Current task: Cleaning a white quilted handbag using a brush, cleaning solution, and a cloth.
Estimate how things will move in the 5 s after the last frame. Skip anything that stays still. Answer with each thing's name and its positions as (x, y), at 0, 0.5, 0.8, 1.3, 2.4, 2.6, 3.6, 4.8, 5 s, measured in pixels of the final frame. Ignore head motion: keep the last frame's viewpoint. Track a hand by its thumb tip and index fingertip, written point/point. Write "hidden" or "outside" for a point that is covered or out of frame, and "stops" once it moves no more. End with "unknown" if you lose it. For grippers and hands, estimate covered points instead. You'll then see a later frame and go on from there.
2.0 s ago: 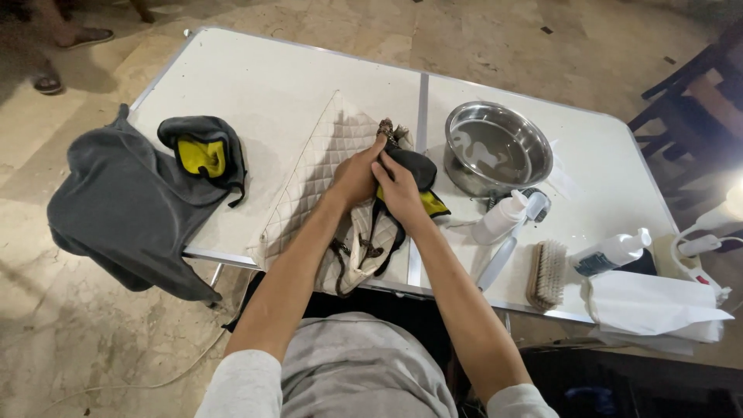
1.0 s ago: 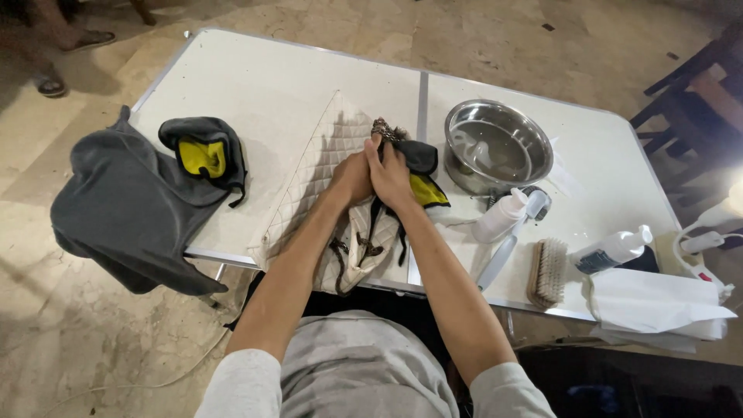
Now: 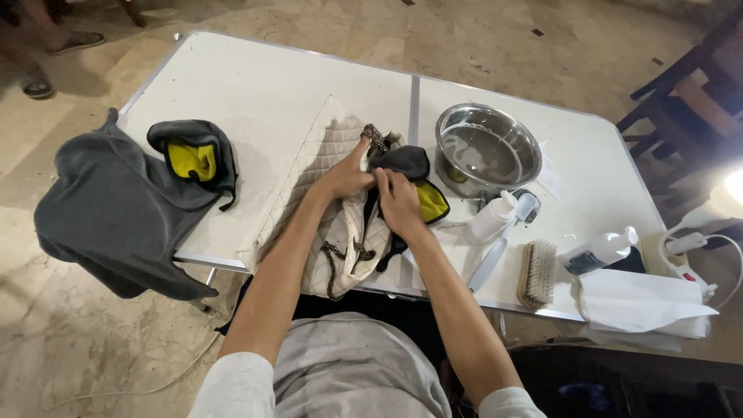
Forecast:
white quilted handbag with chain strap: (325, 202) (327, 203) (327, 201) (330, 203) (330, 201) (331, 202) (334, 187) (317, 47) (294, 69)
gray and yellow microfiber cloth: (416, 188) (427, 200) (430, 201) (437, 208) stops
left hand: (375, 185)/(371, 137) (381, 160)/(374, 141) (380, 159)/(373, 141) (380, 158)/(375, 146) (378, 207)/(382, 153) (375, 216)/(383, 151) (358, 182)/(364, 164) (310, 47)/(299, 34) (317, 93)/(296, 87)
right hand: (379, 167)/(376, 177) (400, 183)/(405, 188) (391, 180)/(395, 174) (390, 174)/(391, 162) (384, 175)/(408, 147) (378, 179)/(408, 149) (364, 200)/(381, 188) (403, 192)/(403, 200) (369, 185)/(368, 167)

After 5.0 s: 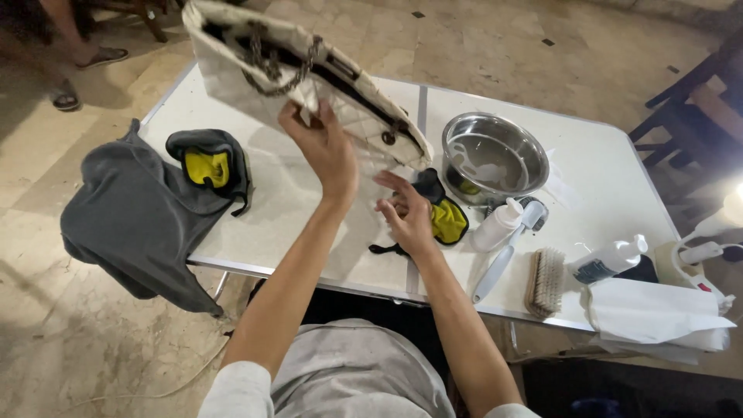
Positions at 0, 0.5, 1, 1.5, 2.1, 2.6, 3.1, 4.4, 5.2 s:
white quilted handbag with chain strap: (304, 84) (344, 188) (324, 185) (326, 186) (325, 188) (321, 186) (329, 185) (325, 184) (331, 198)
left hand: (325, 106)/(305, 100) (368, 211)/(345, 196) (383, 221)/(406, 173) (364, 175)/(363, 156) (353, 165)/(353, 159) (341, 107)/(346, 98) (338, 110)/(336, 99) (380, 193)/(380, 175) (374, 177)/(374, 185)
right hand: (376, 195)/(375, 177) (398, 197)/(407, 177) (377, 208)/(383, 186) (379, 206)/(391, 180) (376, 205)/(395, 179) (379, 188)/(403, 175) (381, 189)/(396, 174) (391, 186)/(415, 169) (385, 186)/(416, 165)

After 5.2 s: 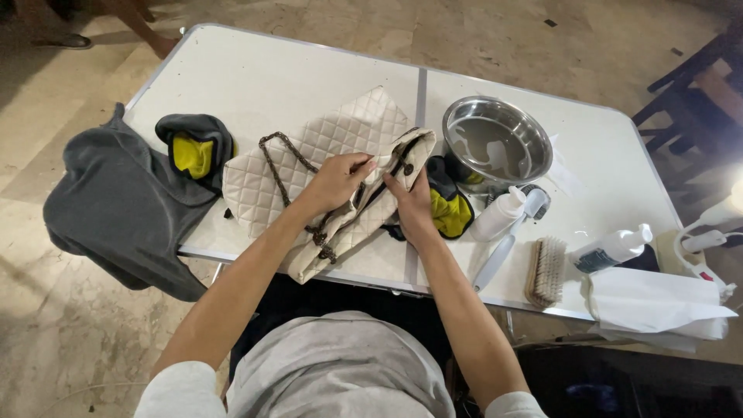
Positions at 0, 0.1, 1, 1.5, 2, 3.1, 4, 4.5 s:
white quilted handbag with chain strap: (327, 186) (327, 184) (326, 180) (321, 181) (318, 184) (321, 181) (316, 190) (313, 194)
left hand: (373, 164)/(373, 172) (371, 164)/(373, 171) (405, 147)/(416, 147) (400, 173)/(422, 158) (394, 180)/(397, 170) (413, 178)/(418, 172) (435, 137)/(441, 126) (423, 121)/(424, 116)
right hand: (383, 173)/(416, 150) (384, 173)/(415, 151) (385, 177)/(406, 153) (385, 185)/(401, 163) (387, 171)/(419, 148) (381, 179)/(425, 149) (391, 177)/(437, 144) (389, 178)/(440, 143)

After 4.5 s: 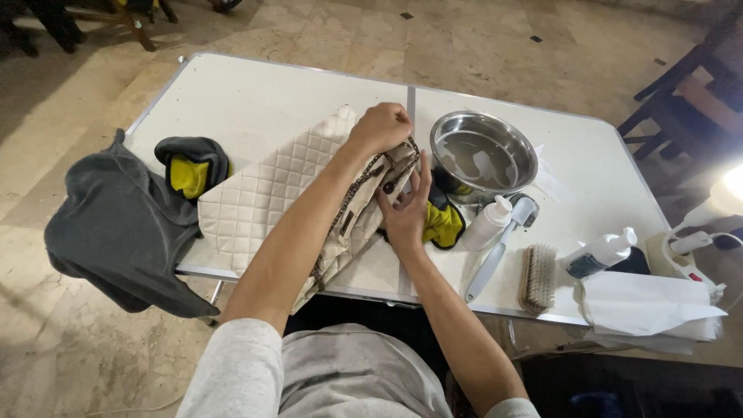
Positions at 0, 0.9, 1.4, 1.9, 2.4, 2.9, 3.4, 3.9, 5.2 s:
white quilted handbag with chain strap: (308, 207) (309, 209) (314, 225) stops
left hand: (412, 133)/(413, 130) (385, 179)/(388, 158) (374, 169)/(369, 162) (373, 173)/(369, 169) (376, 180)/(368, 169) (372, 182)/(369, 172) (374, 181)/(372, 176) (376, 181)/(372, 177) (368, 178)/(366, 178)
right hand: (381, 189)/(428, 154) (387, 187)/(418, 158) (393, 179)/(412, 158) (377, 184)/(407, 160) (377, 189)/(406, 161) (373, 193)/(401, 160) (376, 186)/(406, 165) (378, 189)/(406, 165) (457, 227)/(503, 193)

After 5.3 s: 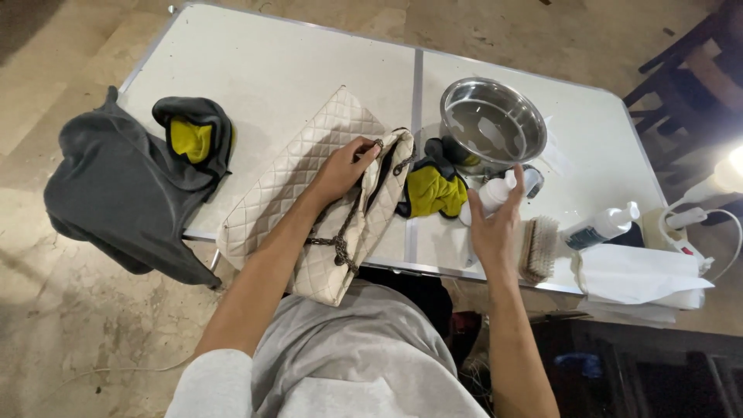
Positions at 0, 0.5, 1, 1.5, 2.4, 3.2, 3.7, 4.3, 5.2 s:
white foam pump bottle: (490, 197) (395, 205) (396, 195) (396, 195) (486, 188) (497, 200) stops
long-handled gray brush: (514, 203) (514, 203) (514, 203) (514, 203) (514, 203) (506, 219) (525, 214) (404, 222) (402, 212)
right hand: (467, 190)/(521, 163) (373, 217)/(372, 174) (377, 203)/(378, 165) (374, 197)/(382, 163) (466, 171)/(513, 150) (487, 235)/(518, 212) (518, 245)/(529, 209) (409, 244)/(405, 226) (403, 232)/(400, 220)

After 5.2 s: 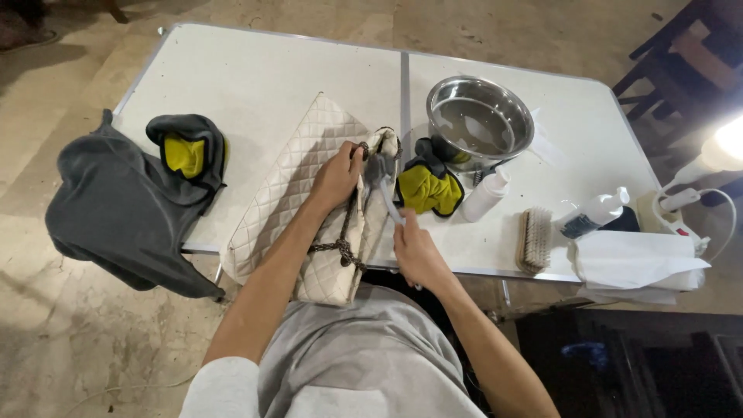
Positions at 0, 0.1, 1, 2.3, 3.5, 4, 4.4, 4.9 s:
gray and yellow microfiber cloth: (428, 185) (428, 185) (428, 185) (428, 185) (391, 179) (390, 181) (395, 177) (397, 178)
long-handled gray brush: (394, 212) (391, 204) (390, 217) (502, 212) stops
right hand: (396, 232)/(392, 221) (391, 223)/(390, 210) (396, 241)/(400, 239) (505, 221)/(527, 200) (360, 173)/(362, 157) (351, 167)/(363, 157) (348, 164)/(361, 146) (365, 178)/(365, 154)

